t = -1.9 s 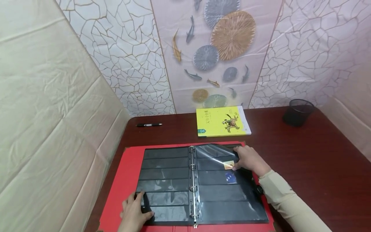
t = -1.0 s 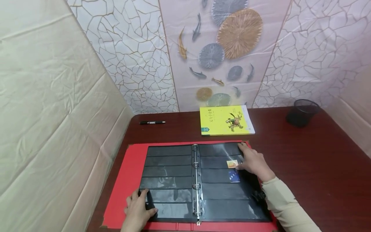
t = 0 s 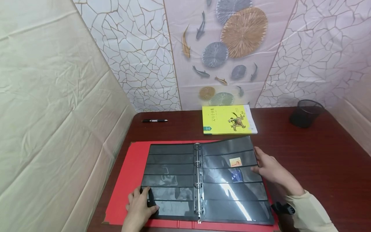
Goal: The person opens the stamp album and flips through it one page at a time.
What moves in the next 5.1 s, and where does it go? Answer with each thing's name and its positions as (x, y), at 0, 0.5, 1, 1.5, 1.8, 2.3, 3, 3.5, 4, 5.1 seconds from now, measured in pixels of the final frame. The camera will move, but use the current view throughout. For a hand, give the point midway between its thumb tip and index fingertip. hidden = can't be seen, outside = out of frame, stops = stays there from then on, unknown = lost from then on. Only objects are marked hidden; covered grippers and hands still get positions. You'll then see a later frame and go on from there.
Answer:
black album page with orange and dark blue stamps: (232, 177) (231, 176) (232, 174) (228, 170) (224, 167) (221, 167) (216, 166) (209, 165) (203, 166) (194, 167)
left hand: (158, 197) (158, 197) (158, 196) (157, 196) (157, 195) (156, 190) (173, 178) (181, 173) (200, 176) (208, 179)
right hand: (255, 157) (254, 158) (253, 150) (248, 144) (242, 140) (235, 135) (224, 131) (211, 130) (203, 128) (191, 131)

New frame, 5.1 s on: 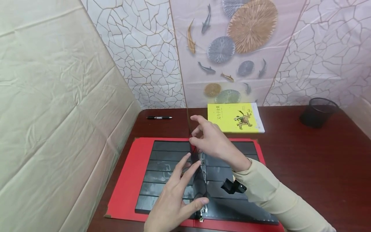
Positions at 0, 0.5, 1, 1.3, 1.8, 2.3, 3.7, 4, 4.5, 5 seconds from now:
black album page with orange and dark blue stamps: (196, 165) (193, 164) (188, 166) (186, 169) (179, 171) (173, 172) (171, 177) stops
black album page with light blue and orange stamps: (229, 176) (229, 176) (229, 176) (229, 176) (229, 176) (229, 176) (238, 178) (239, 178) (240, 180) (241, 182)
left hand: (209, 178) (206, 180) (195, 179) (188, 179) (174, 177) (157, 175) (149, 180) (152, 187) (158, 195) (158, 196)
right hand: (193, 129) (205, 127) (223, 138) (230, 145) (242, 150) (245, 152) (245, 158) (247, 157) (248, 156) (249, 152)

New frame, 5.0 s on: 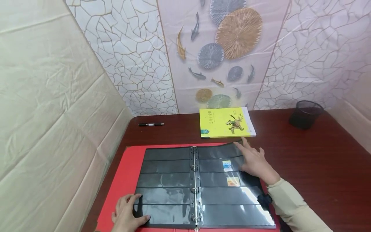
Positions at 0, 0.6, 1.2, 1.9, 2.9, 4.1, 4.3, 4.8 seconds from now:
black album page with light blue and orange stamps: (230, 183) (231, 181) (231, 178) (227, 172) (209, 170) (191, 170) (190, 171) (184, 172)
left hand: (150, 205) (151, 205) (150, 205) (149, 198) (164, 171) (197, 171) (197, 171) (187, 177)
right hand: (241, 155) (254, 159) (256, 158) (246, 145) (213, 132) (188, 136) (193, 133) (216, 135)

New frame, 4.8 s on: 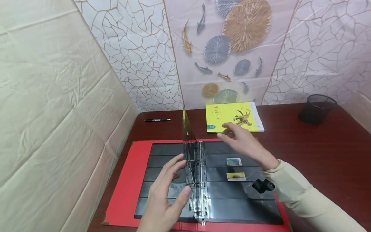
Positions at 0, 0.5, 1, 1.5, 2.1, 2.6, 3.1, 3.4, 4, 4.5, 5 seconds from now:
black album page with light blue and orange stamps: (190, 166) (175, 171) (162, 176) (164, 173) (163, 172) (167, 173) (169, 175) (166, 179) stops
black album page with blue-green and yellow stamps: (235, 179) (235, 179) (235, 179) (235, 179) (235, 179) (231, 172) (230, 174) (231, 177) (225, 179) (225, 175) (211, 167)
left hand: (193, 171) (180, 173) (163, 174) (155, 176) (149, 179) (147, 182) (152, 189) (155, 195) (156, 197) (157, 196) (156, 190)
right hand: (222, 130) (233, 143) (239, 147) (243, 151) (244, 155) (242, 156) (244, 158) (245, 148) (260, 149) (262, 153) (254, 144)

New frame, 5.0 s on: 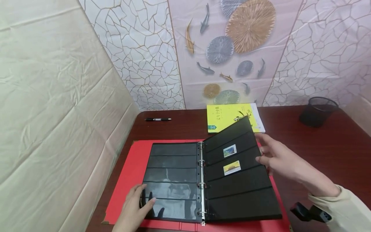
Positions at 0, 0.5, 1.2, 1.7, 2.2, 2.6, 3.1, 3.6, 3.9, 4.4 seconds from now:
black album page with blue-green and yellow stamps: (234, 170) (230, 166) (219, 163) (208, 165) (195, 165) (190, 166) (182, 168) (175, 172) (172, 175) (169, 176)
left hand: (156, 190) (161, 179) (182, 163) (197, 159) (200, 164) (191, 165) (176, 169) (162, 172) (156, 174) (150, 175)
right hand: (256, 146) (245, 134) (223, 126) (205, 127) (194, 129) (211, 131) (228, 141) (234, 150) (234, 152) (234, 154)

